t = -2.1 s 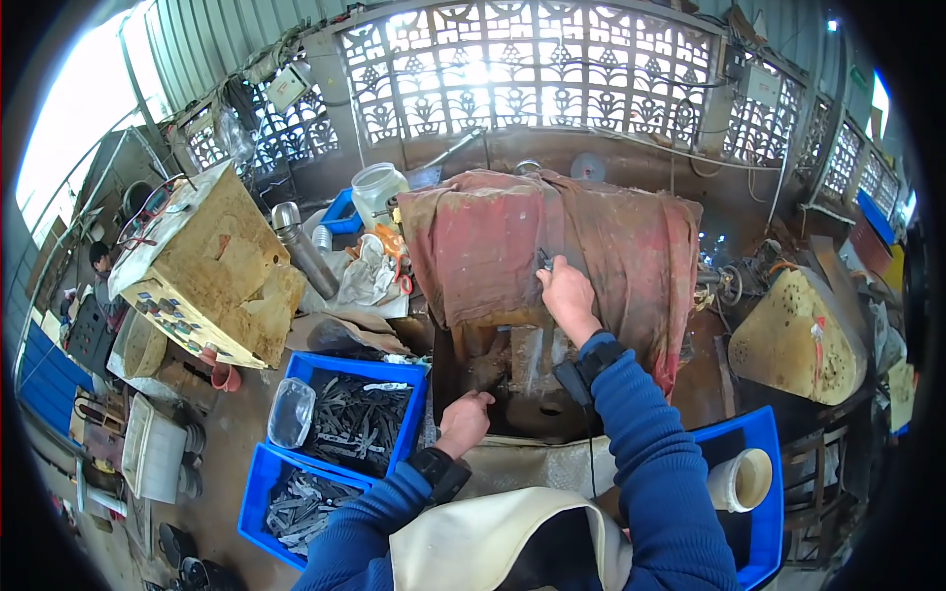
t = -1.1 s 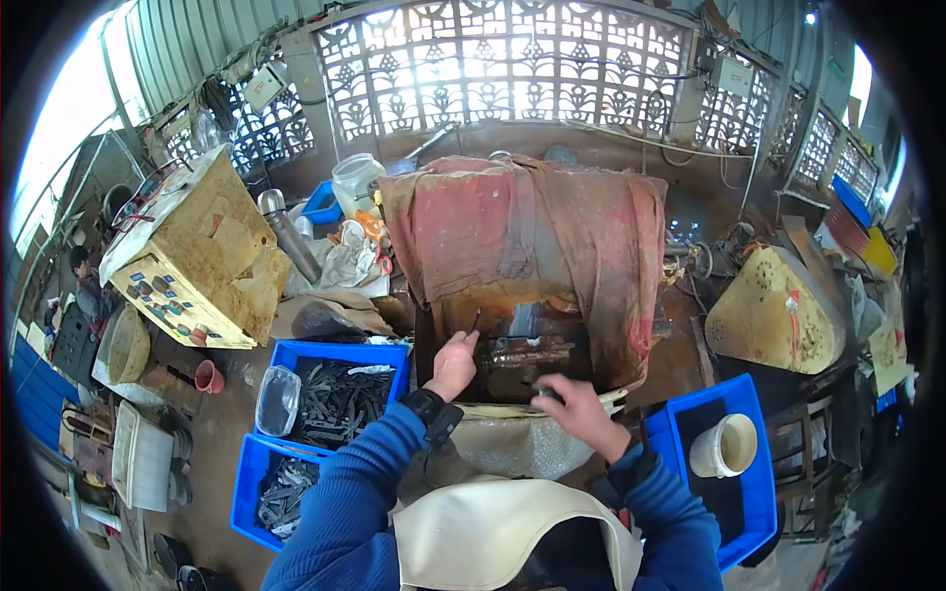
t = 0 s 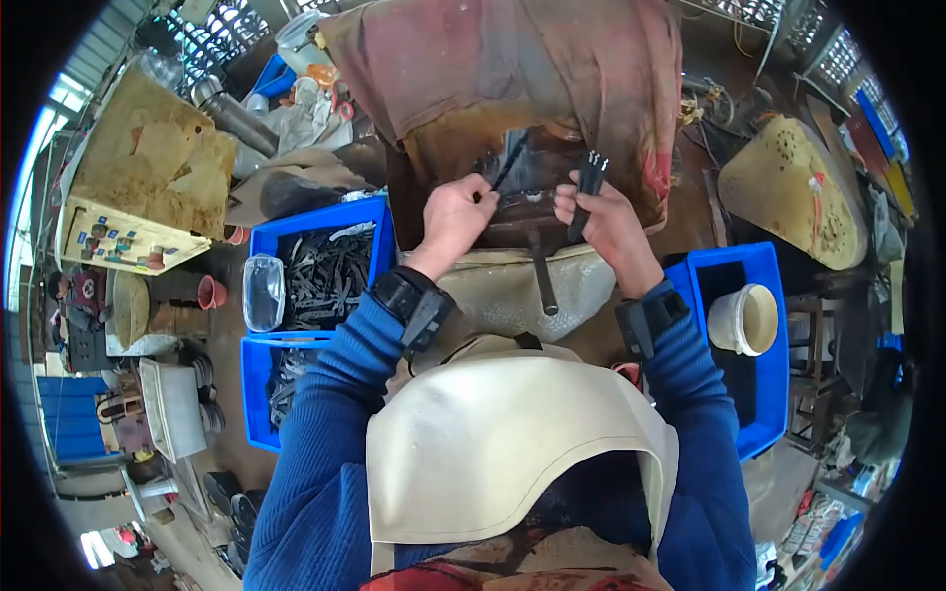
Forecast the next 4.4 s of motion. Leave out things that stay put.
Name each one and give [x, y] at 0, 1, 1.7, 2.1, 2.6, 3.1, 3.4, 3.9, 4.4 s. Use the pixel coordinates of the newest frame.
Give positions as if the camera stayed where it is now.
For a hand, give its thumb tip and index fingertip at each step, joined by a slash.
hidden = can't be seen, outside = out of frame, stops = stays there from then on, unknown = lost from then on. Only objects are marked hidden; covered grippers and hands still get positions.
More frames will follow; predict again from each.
hinged metal clamp with lever handle: [535, 245] [535, 245] [535, 245] [535, 245] [522, 196] [517, 135] stops
bunch of black metal blades: [588, 189] [610, 179] [600, 187] [600, 184] [602, 185] [602, 185] [597, 183] [594, 183] [605, 181]
black metal blade: [504, 167] [488, 178] [516, 200] [511, 197] hidden hidden hidden hidden hidden
left hand: [492, 198]/[483, 202] [472, 195]/[483, 178] [485, 210]/[510, 199] [514, 264]/[541, 246] [543, 235]/[550, 213] [517, 89]/[503, 67] [512, 91]/[502, 71] [315, 247]/[317, 236] [301, 349]/[301, 343]
right hand: [580, 192]/[572, 179] [599, 190]/[597, 184] [596, 200]/[591, 195] [594, 199]/[589, 196] [596, 198]/[592, 194] [594, 197]/[592, 193] [592, 199]/[589, 195] [594, 200]/[595, 201] [604, 198]/[607, 197]

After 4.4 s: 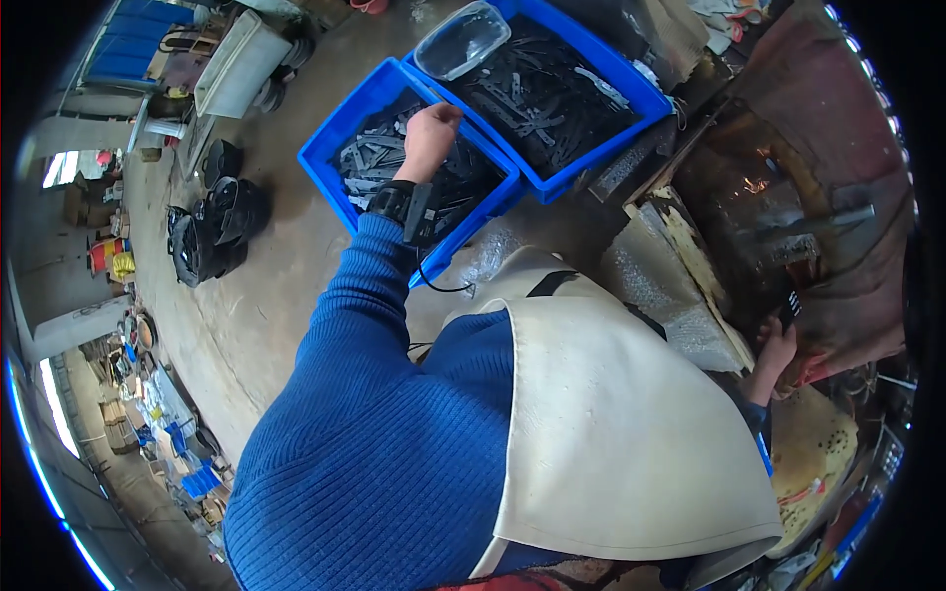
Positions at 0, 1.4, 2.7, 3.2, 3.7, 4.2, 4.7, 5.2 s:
bunch of black metal blades: [788, 312] [788, 306] [780, 306] [767, 298] [768, 293] [765, 299] [769, 306] [779, 285]
left hand: [454, 119]/[459, 114] [449, 157]/[445, 156] [720, 217]/[738, 218] [709, 208]/[716, 210] [707, 203]/[714, 204] [709, 211]/[715, 211] [715, 214]/[721, 214] [701, 190]/[708, 195]
right hand: [776, 319]/[775, 318] [775, 315]/[772, 315] [768, 315]/[766, 311] [757, 310]/[754, 305] [756, 310]/[771, 301] [753, 309]/[770, 305] [759, 310]/[773, 308] [757, 302]/[760, 302]

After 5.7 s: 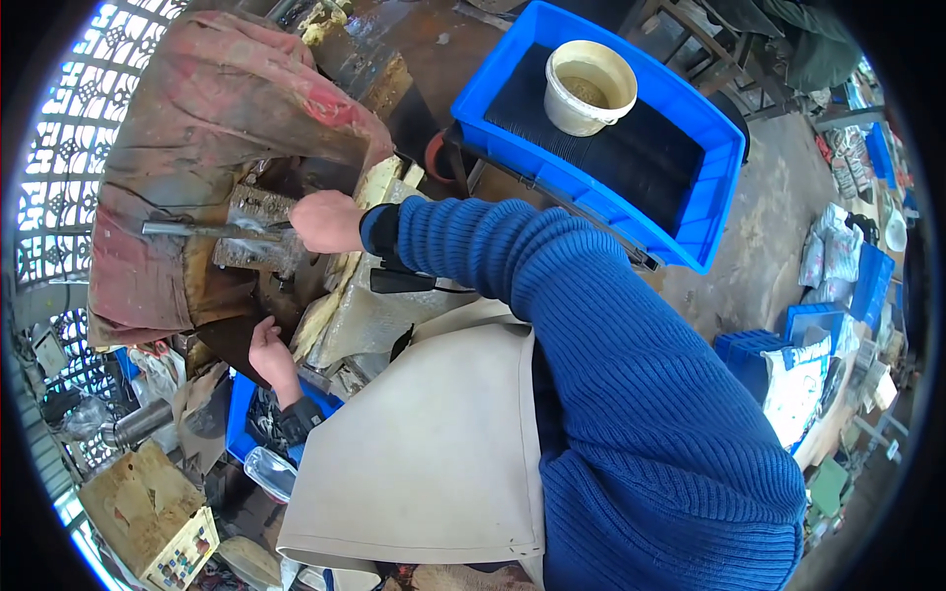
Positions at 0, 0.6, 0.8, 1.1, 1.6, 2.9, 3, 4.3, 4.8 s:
hinged metal clamp with lever handle: [229, 230] [229, 230] [229, 230] [229, 230] [229, 230] [222, 236] [225, 233] [246, 264] [316, 280]
bunch of black metal blades: [284, 226] [293, 207] [291, 207] [291, 206] [291, 205] [273, 217] [276, 215] [288, 175] [288, 181]
black metal blade: hidden [256, 309] [256, 313] [256, 312] [256, 310] [127, 228] [130, 223] hidden [339, 317]
right hand: [314, 238]/[315, 232] [301, 226]/[309, 219] [301, 229]/[312, 221] [301, 228]/[312, 218] [298, 224]/[310, 218] [285, 234]/[294, 220] [286, 234]/[295, 220] [291, 190]/[301, 190] [287, 199]/[300, 199]

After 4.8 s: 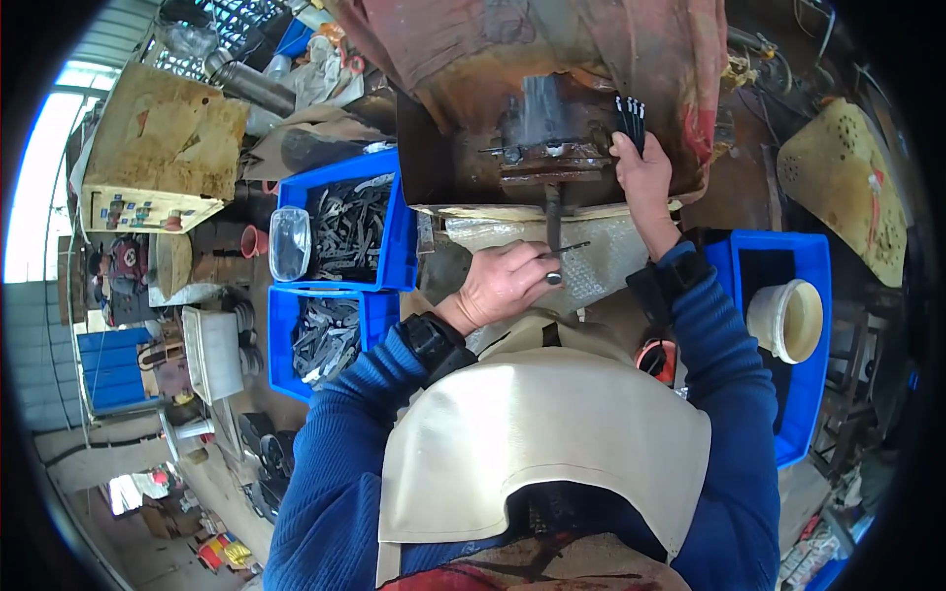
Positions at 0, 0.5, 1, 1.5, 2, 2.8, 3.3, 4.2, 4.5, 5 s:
hinged metal clamp with lever handle: [553, 195] [554, 198] [554, 198] [554, 198] [554, 198] [554, 198] [554, 198] [531, 95] [542, 82] [532, 81]
bunch of black metal blades: [631, 127] [622, 131] [622, 135] [587, 125] [635, 120] [645, 128] [643, 127] [630, 119] [637, 120] [622, 109]
black metal blade: [540, 146] [540, 146] [507, 129] [560, 139] hidden hidden hidden hidden hidden hidden
black metal blade: [566, 248] [487, 139] [487, 137] [538, 127] [487, 110] [527, 146] [549, 143] hidden hidden hidden
left hand: [556, 289]/[558, 264] [483, 157]/[488, 145] [489, 154]/[485, 159] [547, 161]/[546, 148] [484, 142]/[490, 109] [502, 157]/[528, 147] [505, 199]/[537, 178] [517, 26]/[508, 4] [511, 12]/outside [493, 20]/[483, 6]
right hand: [616, 134]/[619, 145] [611, 141]/[615, 148] [611, 148]/[611, 145] [567, 126]/[567, 123] [617, 134]/[617, 131] [631, 139]/[634, 138] [629, 140]/[631, 137] [622, 135]/[623, 132] [622, 137]/[627, 133] [614, 129]/[620, 129]

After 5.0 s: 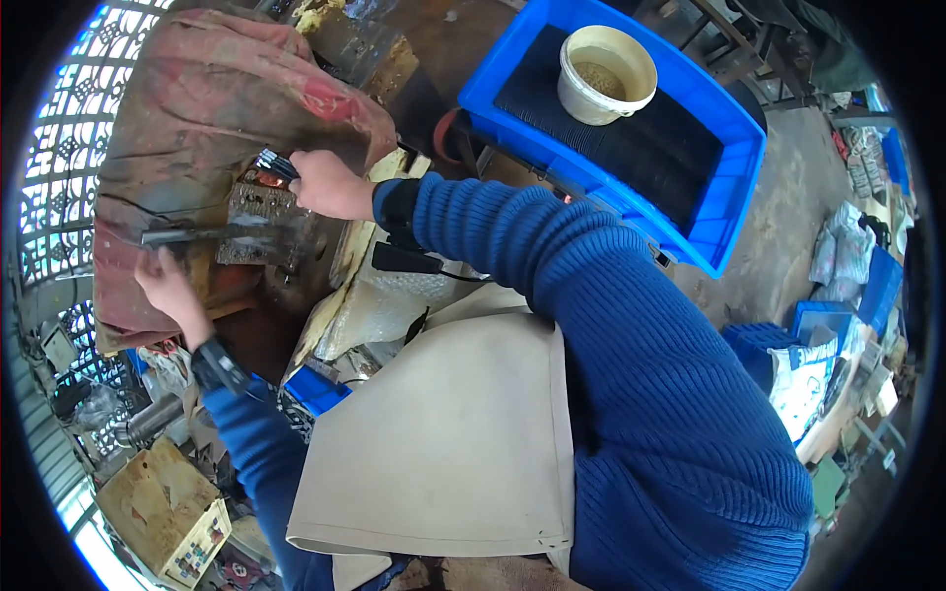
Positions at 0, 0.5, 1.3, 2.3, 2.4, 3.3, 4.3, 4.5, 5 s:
bunch of black metal blades: [281, 167] [277, 196] [350, 238] [645, 80] [619, 69] [707, 195] [691, 204] [690, 204] [700, 210]
small stack of dark metal blades: hidden hidden [307, 287] [297, 222] [297, 222] [312, 218] [307, 221] [307, 221] [308, 213]
left hand: [168, 245]/[156, 243] [264, 236]/[269, 223] [298, 271]/[300, 276] [311, 213]/[310, 213] [306, 219]/[307, 221] [320, 215]/[314, 220] stops
right hand: [295, 185]/[300, 176] [284, 220]/[279, 220] [351, 259]/[365, 262] [659, 103]/[655, 100] [634, 82]/[632, 84] [714, 197]/[714, 200] [693, 211]/[691, 215] [694, 211]/[691, 213] [702, 204]/[700, 209]

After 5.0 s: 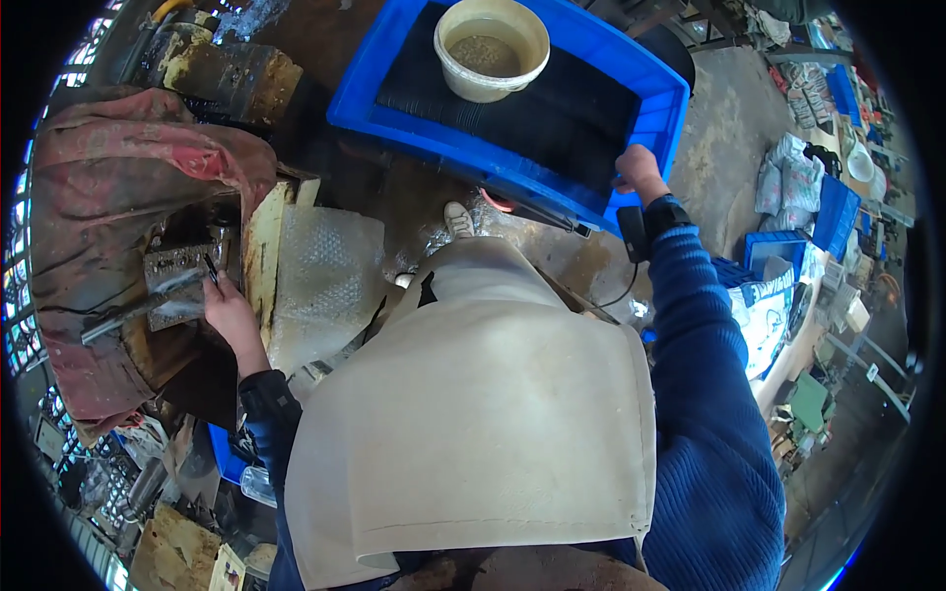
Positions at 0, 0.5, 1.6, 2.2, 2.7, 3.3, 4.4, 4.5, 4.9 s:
bunch of black metal blades: [616, 167] [601, 161] [608, 144] hidden hidden hidden hidden hidden hidden
small stack of dark metal blades: [213, 273] [212, 278] [211, 283] [176, 302] [271, 193] [311, 173] [216, 469] [240, 502] [270, 501]
left hand: [220, 274]/[220, 278] [220, 278]/[221, 280] [220, 282]/[222, 284] [191, 283]/[193, 270] [266, 176]/[265, 152] [311, 152]/[322, 138] [228, 481]/[214, 469] [246, 498]/[230, 490] [275, 502]/[259, 500]
right hand: [617, 160]/[616, 167] [603, 157]/[599, 162] [616, 127]/[613, 128] [570, 62]/[561, 55] [327, 216]/[323, 178] [373, 199]/[355, 164] [242, 448]/[230, 450] [260, 488]/[254, 489] [283, 480]/[280, 485]

